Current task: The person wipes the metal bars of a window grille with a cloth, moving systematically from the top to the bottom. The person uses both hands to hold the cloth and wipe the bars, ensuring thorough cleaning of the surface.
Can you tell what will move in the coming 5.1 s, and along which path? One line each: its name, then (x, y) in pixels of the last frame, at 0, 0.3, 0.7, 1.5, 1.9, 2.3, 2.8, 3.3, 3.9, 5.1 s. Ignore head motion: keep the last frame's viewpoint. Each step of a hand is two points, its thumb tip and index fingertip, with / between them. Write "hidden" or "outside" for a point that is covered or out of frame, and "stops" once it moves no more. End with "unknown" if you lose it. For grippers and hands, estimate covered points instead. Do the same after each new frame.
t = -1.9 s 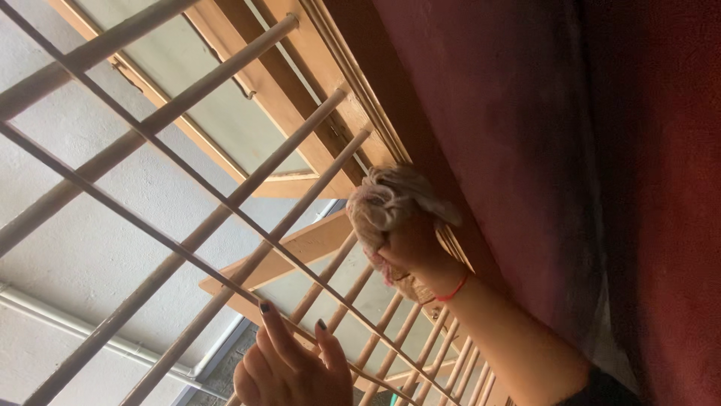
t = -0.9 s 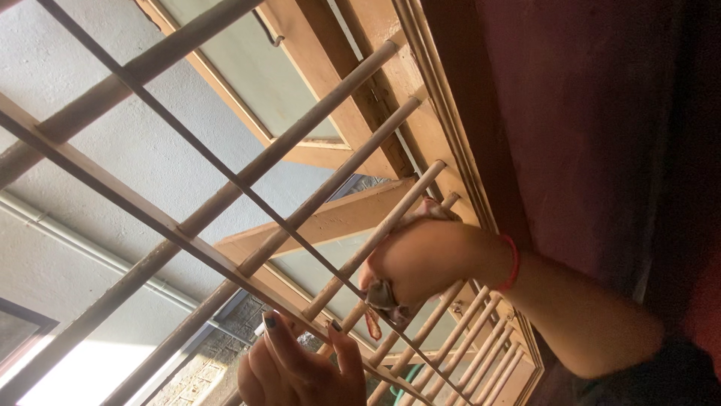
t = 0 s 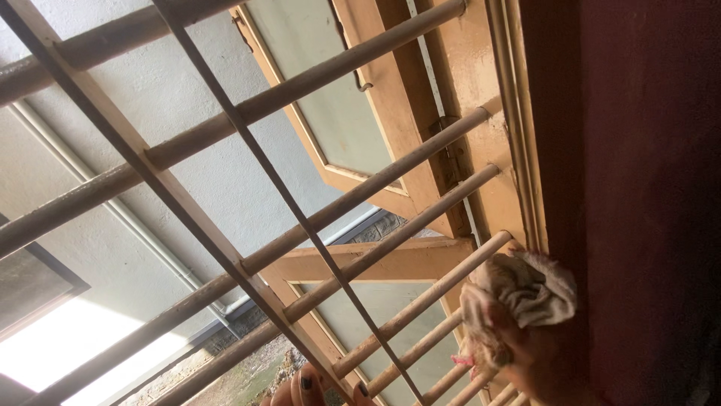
beige cleaning cloth: (518, 299) (457, 307) (475, 291) (474, 327) (459, 340) (458, 349) (524, 344) (474, 381) outside (463, 233)
left hand: (330, 388)/(286, 364) (323, 385)/(277, 363) (315, 405)/(247, 375) (331, 379)/(269, 359) (319, 390)/(245, 360) (318, 389)/(242, 368) (335, 388)/(254, 377) (330, 381)/(275, 344) outside (464, 292)/(461, 276)
right hand: (399, 328)/(389, 307) (402, 326)/(392, 307) (456, 308)/(454, 297) (439, 338)/(434, 332) (418, 363)/(411, 356) (423, 381)/(406, 360) (503, 365)/(502, 342) (441, 396)/(421, 366) outside/(544, 372) (452, 268)/(436, 237)

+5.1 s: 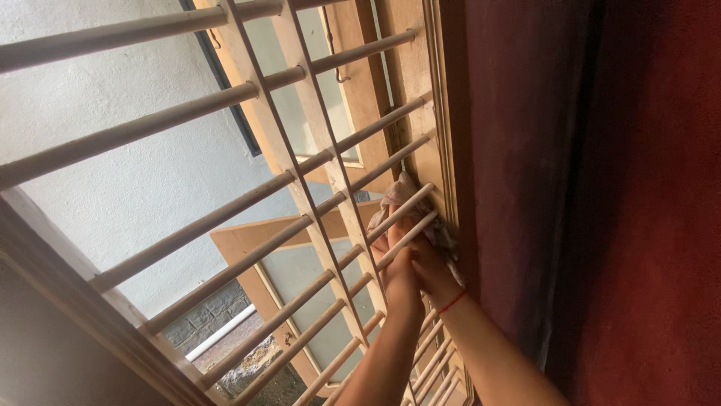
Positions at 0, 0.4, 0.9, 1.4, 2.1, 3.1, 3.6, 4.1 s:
beige cleaning cloth: (408, 209) (414, 212) (450, 258) (432, 244) (416, 222) (413, 215) (413, 243) (418, 296)
left hand: (411, 252)/(406, 246) (412, 241)/(375, 222) (417, 230)/(373, 219) (412, 235)/(382, 226) (415, 238)/(393, 221) (409, 248)/(384, 229) (406, 254)/(388, 229) (423, 350)/(413, 314)
right hand: (404, 230)/(389, 213) (385, 236)/(391, 219) (430, 277)/(433, 254) (422, 250)/(423, 244) (439, 238)/(416, 219) (413, 261)/(412, 223) (421, 269)/(425, 260) (424, 286)/(419, 281)

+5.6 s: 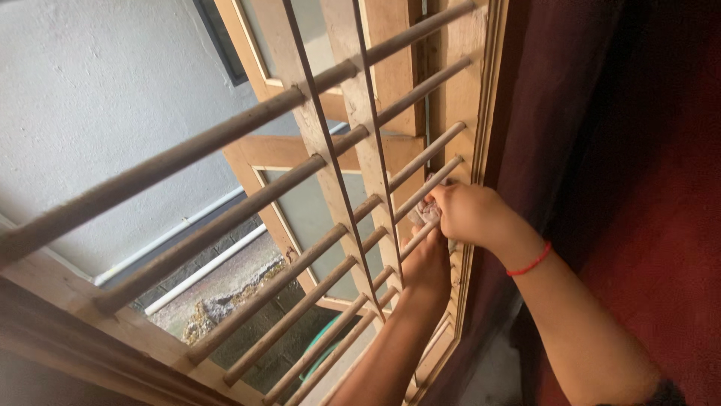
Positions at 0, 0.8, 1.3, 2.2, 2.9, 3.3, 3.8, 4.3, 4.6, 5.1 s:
beige cleaning cloth: (428, 214) (445, 209) (447, 211) (454, 215) (439, 240) (444, 248) (446, 257) (442, 269) (436, 279) (448, 294)
left hand: (443, 248)/(440, 214) (440, 285)/(456, 242) (453, 299)/(438, 255) (443, 258)/(439, 235) (441, 258)/(436, 248) (447, 258)/(446, 250) (450, 254)/(438, 254) (456, 336)/(451, 295) (444, 335)/(441, 300) (447, 317)/(438, 296)
right hand: (439, 203)/(429, 192) (443, 254)/(447, 244) (446, 250)/(444, 253) (448, 271)/(450, 246) (450, 287)/(453, 266) (445, 306)/(445, 287) (442, 299)/(451, 301) (442, 297)/(446, 304) (439, 291)/(439, 305) (464, 338)/(458, 329)

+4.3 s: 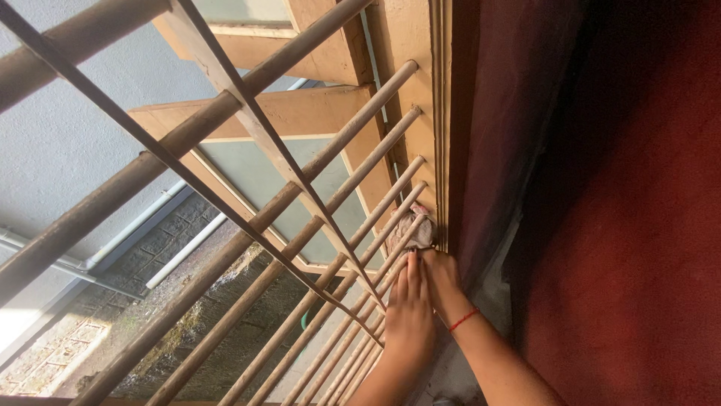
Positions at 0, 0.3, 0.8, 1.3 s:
beige cleaning cloth: (411, 231) (406, 240) (422, 253) (421, 256)
left hand: (422, 305)/(418, 263) (413, 300)/(410, 264) (419, 276)/(410, 255) (420, 266)/(407, 252)
right hand: (412, 260)/(417, 265) (410, 251)/(411, 264) (436, 296)/(431, 287) (417, 294)/(418, 270)

